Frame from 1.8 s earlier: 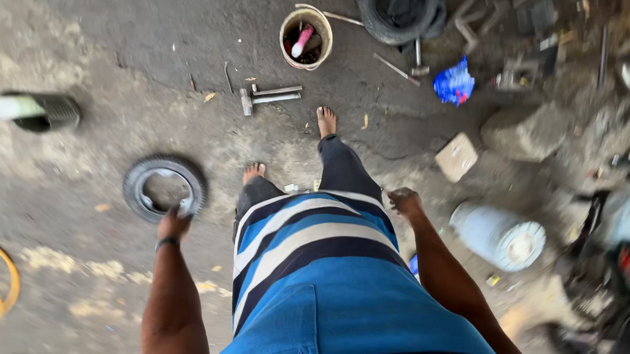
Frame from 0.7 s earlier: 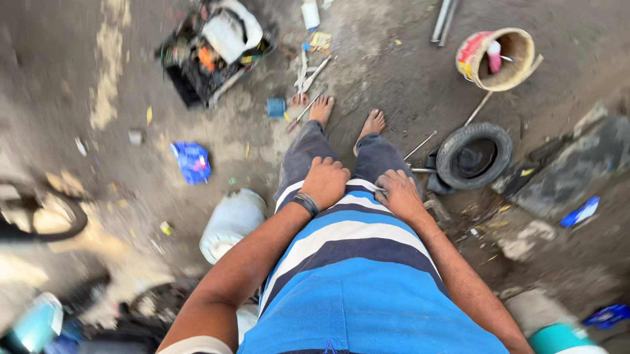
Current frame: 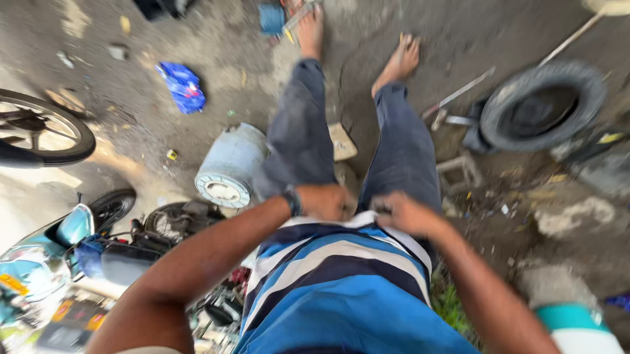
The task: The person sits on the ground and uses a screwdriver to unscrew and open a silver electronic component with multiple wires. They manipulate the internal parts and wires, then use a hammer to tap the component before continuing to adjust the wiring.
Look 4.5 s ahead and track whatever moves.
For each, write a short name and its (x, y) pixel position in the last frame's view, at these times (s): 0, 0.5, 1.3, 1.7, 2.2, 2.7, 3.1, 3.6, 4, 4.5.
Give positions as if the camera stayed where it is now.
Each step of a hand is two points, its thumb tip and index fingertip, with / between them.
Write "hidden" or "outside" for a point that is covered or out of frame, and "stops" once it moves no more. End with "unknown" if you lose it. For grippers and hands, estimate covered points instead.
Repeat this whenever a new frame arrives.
cream and red plastic bucket: (610, 6) (610, 6) (610, 6) (610, 6) (610, 6) (553, 32) (578, 8) (510, 41) (499, 46) (499, 46)
left hand: (344, 216)/(345, 215) (350, 113)/(345, 106) (375, 33)/(374, 24) (356, 2)/outside (333, 13)/outside (298, 9)/outside outside (319, 19)/(318, 2) (316, 1)/outside unknown
right hand: (376, 222)/(375, 216) (348, 120)/(351, 115) (365, 91)/(364, 83) outside outside outside (550, 9)/(564, 3) (511, 55)/(514, 50) (539, 23)/(551, 17) (558, 28)/(571, 22)

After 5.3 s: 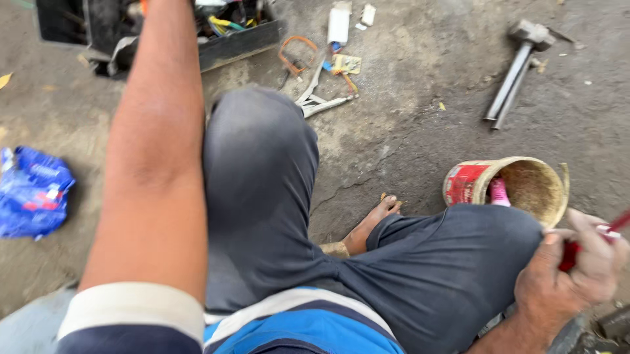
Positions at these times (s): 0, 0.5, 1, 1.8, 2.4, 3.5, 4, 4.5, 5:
red-handled screwdriver: (594, 239) (599, 261) outside outside (580, 18) outside outside outside outside
silver controller box with wires: hidden outside outside outside (512, 46) (501, 73) (498, 112) (498, 103) (494, 98)
left hand: (194, 10)/outside outside outside outside (487, 87)/(523, 18) (485, 116)/(532, 42) (479, 158)/(538, 86) (479, 149)/(537, 73) (480, 141)/(523, 73)
right hand: (521, 228)/(533, 217) (556, 265)/(571, 255) (590, 213)/(610, 197) (605, 69)/(611, 55) (495, 76)/(544, 40) outside outside outside outside

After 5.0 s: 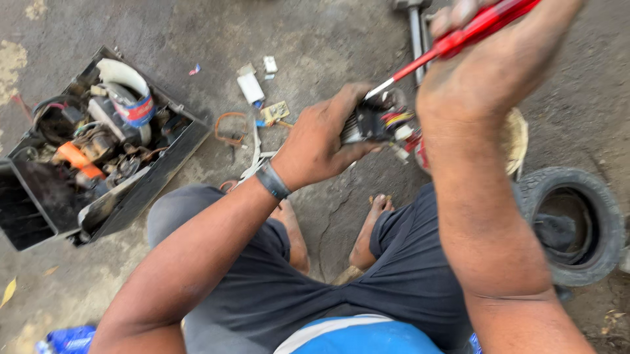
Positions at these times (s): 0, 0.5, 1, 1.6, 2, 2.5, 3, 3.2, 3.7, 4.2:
red-handled screwdriver: (448, 46) (443, 56) (439, 54) (433, 50) (434, 43) (429, 47) stops
silver controller box with wires: (362, 122) (359, 135) (355, 135) (363, 152) (363, 150) (356, 151) stops
left hand: (378, 153)/(371, 92) (371, 158)/(365, 99) (372, 158)/(370, 103) (391, 163)/(385, 113) (392, 162)/(387, 112) (382, 162)/(371, 115) stops
right hand: outside/(494, 7) outside/(493, 18) outside outside outside outside outside outside outside outside

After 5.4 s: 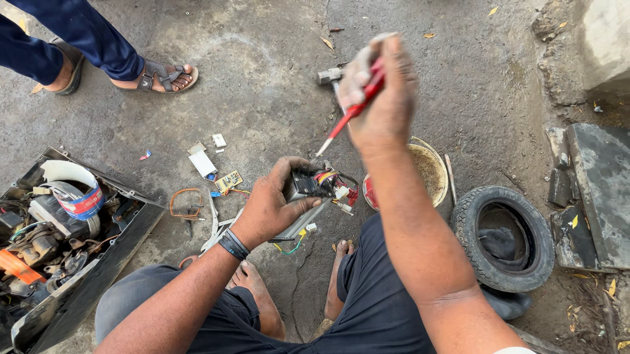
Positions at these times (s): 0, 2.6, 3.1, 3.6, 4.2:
red-handled screwdriver: (356, 108) hidden hidden hidden (387, 111)
silver controller box with wires: (302, 197) (273, 213) stops
left hand: (319, 204)/(305, 165) (243, 185)/(238, 186) (193, 197)/(191, 198) (196, 212)/(195, 208) (194, 221)/(195, 224)

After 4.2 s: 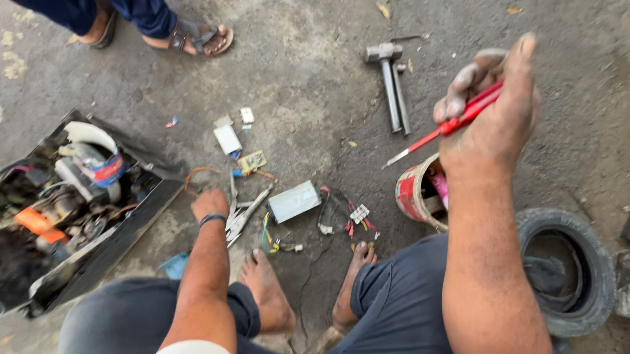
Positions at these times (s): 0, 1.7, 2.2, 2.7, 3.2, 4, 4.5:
red-handled screwdriver: (455, 124) hidden hidden (428, 128) (431, 148) (380, 149) (385, 158)
silver controller box with wires: (294, 202) (294, 202) (303, 198) (325, 173) (327, 232) (304, 224) (311, 239)
left hand: (216, 193)/(217, 195) (434, 200)/(434, 179) (300, 212)/(294, 179) (311, 188)/(316, 148) (328, 257)/(330, 176) (317, 246)/(307, 176) (318, 265)/(317, 191)

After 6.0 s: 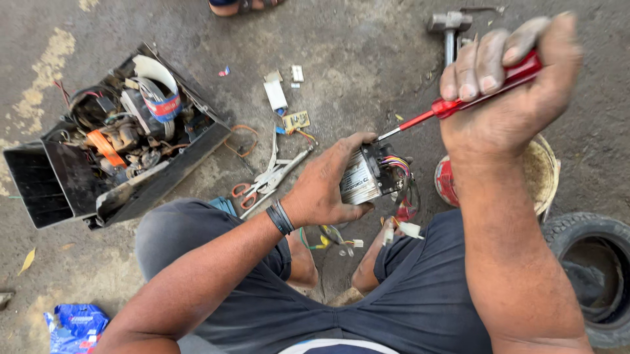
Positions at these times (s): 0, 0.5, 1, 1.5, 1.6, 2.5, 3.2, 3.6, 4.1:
red-handled screwdriver: (448, 107) (442, 92) (437, 83) (434, 76) (431, 75) (430, 81) (467, 87) (369, 110) (388, 93)
silver controller box with wires: (361, 176) (361, 175) (345, 163) (336, 150) (336, 148) (337, 157) (339, 157) (336, 155) (344, 172)
left hand: (364, 209)/(369, 135) (355, 205)/(372, 134) (345, 194)/(354, 122) (339, 181)/(334, 95) (342, 180)/(332, 95) (342, 185)/(345, 116) (343, 183)/(347, 116) (340, 187)/(331, 95) (340, 202)/(348, 120)
right hand: (560, 33)/(508, 84) (486, 21)/(479, 44) (476, 53)/(473, 53) (481, 59)/(483, 40) (471, 41)/(477, 41) (471, 44)/(478, 41) (454, 32)/(452, 38) (347, 127)/(355, 112) (366, 106)/(374, 96)

